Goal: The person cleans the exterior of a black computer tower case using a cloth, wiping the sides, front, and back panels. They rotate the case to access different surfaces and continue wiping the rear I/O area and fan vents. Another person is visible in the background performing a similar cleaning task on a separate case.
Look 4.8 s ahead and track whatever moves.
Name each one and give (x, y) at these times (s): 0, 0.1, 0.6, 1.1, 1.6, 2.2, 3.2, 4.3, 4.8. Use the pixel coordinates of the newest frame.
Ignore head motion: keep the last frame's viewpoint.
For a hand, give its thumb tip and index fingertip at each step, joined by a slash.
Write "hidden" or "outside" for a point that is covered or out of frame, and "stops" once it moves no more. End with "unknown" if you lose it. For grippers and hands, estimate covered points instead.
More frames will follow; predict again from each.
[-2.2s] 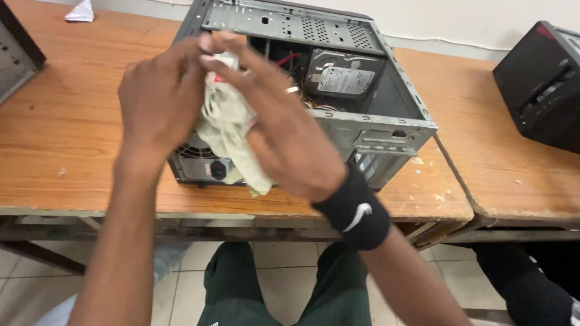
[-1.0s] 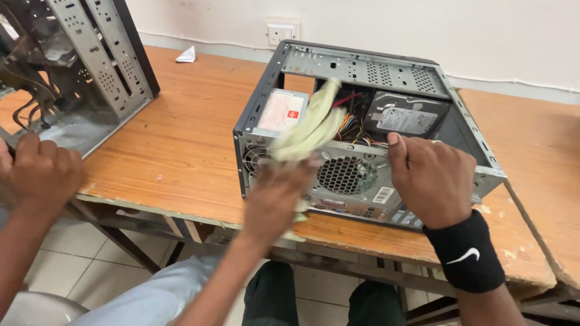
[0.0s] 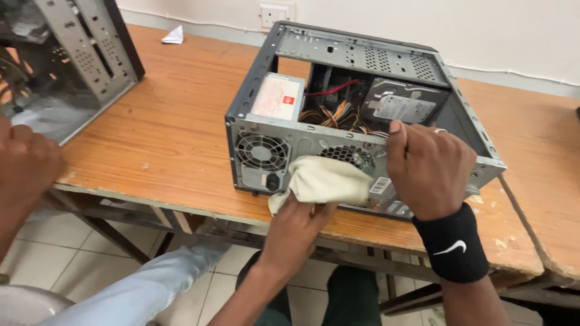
open black computer tower case: (353, 122) (354, 123) (343, 120) (351, 119) (379, 118) (382, 123) (392, 117) (367, 99) (366, 99)
pale green cleaning cloth: (322, 182) (325, 186) (373, 218) (247, 96) (315, 119) (350, 148) (335, 105) (439, 120) (368, 92)
left hand: (311, 229)/(333, 197) (318, 225)/(332, 210) (347, 222)/(349, 222) (257, 118)/(252, 98) (334, 109)/(344, 94) (335, 121)/(346, 126) (317, 86)/(320, 89) (438, 131)/(438, 112) (361, 95)/(356, 92)
right hand: (399, 119)/(404, 156) (399, 122)/(398, 147) (388, 129)/(395, 157) (392, 131)/(397, 170) (444, 121)/(452, 154) (472, 117)/(481, 145) (409, 130)/(411, 148) (492, 110)/(471, 105) (490, 118)/(459, 110)

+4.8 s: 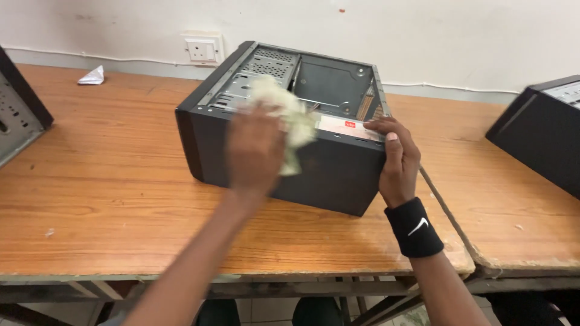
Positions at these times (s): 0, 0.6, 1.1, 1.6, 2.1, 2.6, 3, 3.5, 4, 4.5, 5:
open black computer tower case: (285, 125) (288, 124) (304, 128) (309, 133) (312, 137) (310, 134) (299, 150) (302, 141) (299, 139) (311, 127) (305, 123)
pale green cleaning cloth: (285, 118) (347, 121) (251, 126) (329, 147) (292, 128) (286, 119) (393, 184) (199, 171) (367, 173) (329, 148) (274, 154)
left hand: (279, 122)/(275, 118) (391, 136)/(396, 115) (246, 94)/(240, 72) (235, 110)/(237, 99) (245, 115)/(235, 78) (248, 114)/(257, 104) (268, 134)/(275, 123) (235, 119)/(253, 96) (235, 116)/(255, 100) (247, 106)/(248, 89) (245, 101)/(232, 75)
right hand: (393, 133)/(370, 128) (359, 160)/(373, 128) (245, 127)/(243, 104) (342, 151)/(335, 132) (275, 103)/(272, 90) (273, 103)/(279, 91) (403, 169)/(412, 159) (200, 151)/(197, 128) (377, 148)/(375, 143) (344, 135)/(351, 116) (274, 152)/(269, 124)

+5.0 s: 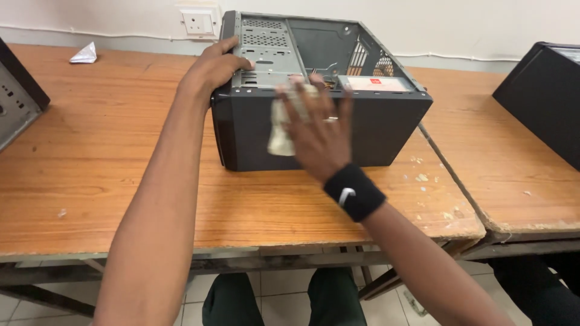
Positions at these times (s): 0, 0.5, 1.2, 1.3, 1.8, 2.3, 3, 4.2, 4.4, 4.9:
pale green cleaning cloth: (285, 120) (404, 125) (332, 115) (329, 125) (328, 185) (388, 176) (257, 94) (289, 135) (348, 155) (332, 187)
left hand: (252, 66)/(236, 38) (275, 98)/(277, 89) (294, 114)/(285, 112) (316, 132)/(304, 120) (303, 124)/(296, 122) (291, 108)/(285, 108) (218, 83)/(228, 80) (209, 89)/(221, 91) (210, 88)/(224, 91) (217, 87)/(229, 93)
right hand: (284, 118)/(281, 88) (410, 115)/(420, 91) (321, 121)/(353, 87) (320, 124)/(343, 100) (377, 149)/(361, 169) (426, 145)/(385, 124) (227, 113)/(240, 90) (270, 169)/(266, 156) (365, 173)/(367, 160) (334, 189)/(342, 175)

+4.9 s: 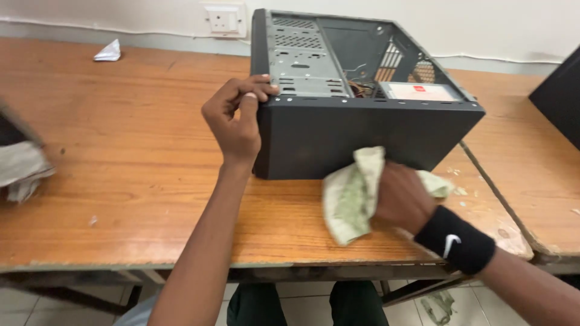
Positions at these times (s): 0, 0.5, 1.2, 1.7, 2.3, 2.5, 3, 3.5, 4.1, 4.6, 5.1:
open black computer tower case: (356, 96) (359, 95) (362, 97) (367, 99) (367, 101) (365, 104) (363, 104) (366, 95) (372, 100) (367, 108) (376, 103)
pale green cleaning cloth: (361, 195) (258, 181) (346, 185) (296, 150) (405, 120) (312, 118) (377, 126) (380, 119) (396, 158) (370, 168) (277, 123)
left hand: (249, 92)/(262, 98) (238, 87)/(249, 93) (246, 96)/(260, 100) (253, 100)/(264, 101) (256, 101)/(269, 106) (257, 100)/(269, 104) (258, 99)/(269, 106) (261, 96)/(272, 103) (259, 95)/(267, 106) (256, 99)/(263, 112) (250, 112)/(260, 89)
right hand: (363, 197)/(371, 182) (298, 187)/(282, 175) (386, 183)/(384, 176) (319, 156)/(320, 138) (371, 128)/(392, 90) (296, 132)/(307, 86) (383, 135)/(386, 102) (357, 144)/(364, 96) (384, 196)/(364, 175) (401, 171)/(386, 150) (303, 144)/(271, 90)

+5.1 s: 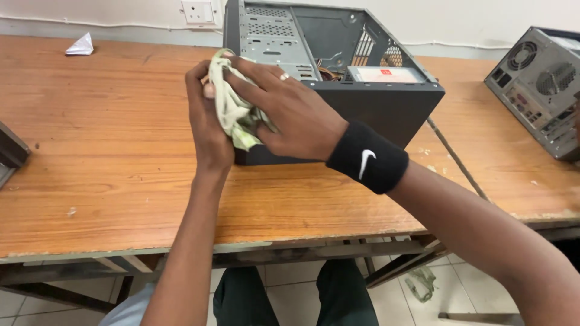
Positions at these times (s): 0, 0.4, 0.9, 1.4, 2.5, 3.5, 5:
open black computer tower case: (326, 81) (325, 84) (331, 80) (359, 98) (364, 93) (308, 76) (304, 80)
pale green cleaning cloth: (236, 101) (258, 116) (236, 112) (280, 92) (353, 114) (418, 104) (312, 109)
left hand: (208, 90)/(219, 70) (255, 113)/(243, 92) (219, 84)/(207, 64) (280, 60)/(285, 52) (369, 104)/(373, 105) (423, 104)/(416, 95) (313, 80)/(309, 78)
right hand: (263, 122)/(227, 70) (291, 74)/(287, 60) (299, 72)/(293, 82) (417, 90)/(403, 107) (430, 86)/(419, 97) (367, 52)/(373, 67) (366, 56)/(364, 67)

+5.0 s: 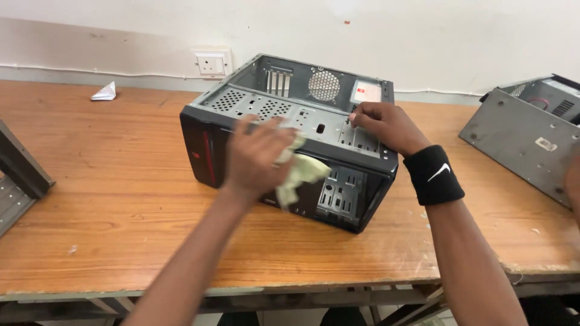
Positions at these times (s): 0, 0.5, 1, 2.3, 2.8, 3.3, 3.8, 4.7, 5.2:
pale green cleaning cloth: (297, 170) (331, 158) (394, 184) (255, 148) (330, 222) (371, 150) (287, 146) (300, 149) (311, 150)
left hand: (299, 143)/(295, 141) (332, 143)/(339, 152) (390, 189)/(399, 182) (226, 125)/(225, 115) (323, 173)/(323, 143) (228, 114)/(227, 116) (202, 109)/(211, 113) (200, 112)/(216, 124) (203, 109)/(212, 124)
right hand: (355, 118)/(354, 126) (353, 120)/(359, 127) (358, 119)/(362, 129) (398, 114)/(391, 124) (327, 184)/(320, 140) (328, 138)/(344, 115) (232, 136)/(220, 96) (252, 155)/(243, 112) (269, 153)/(258, 119)

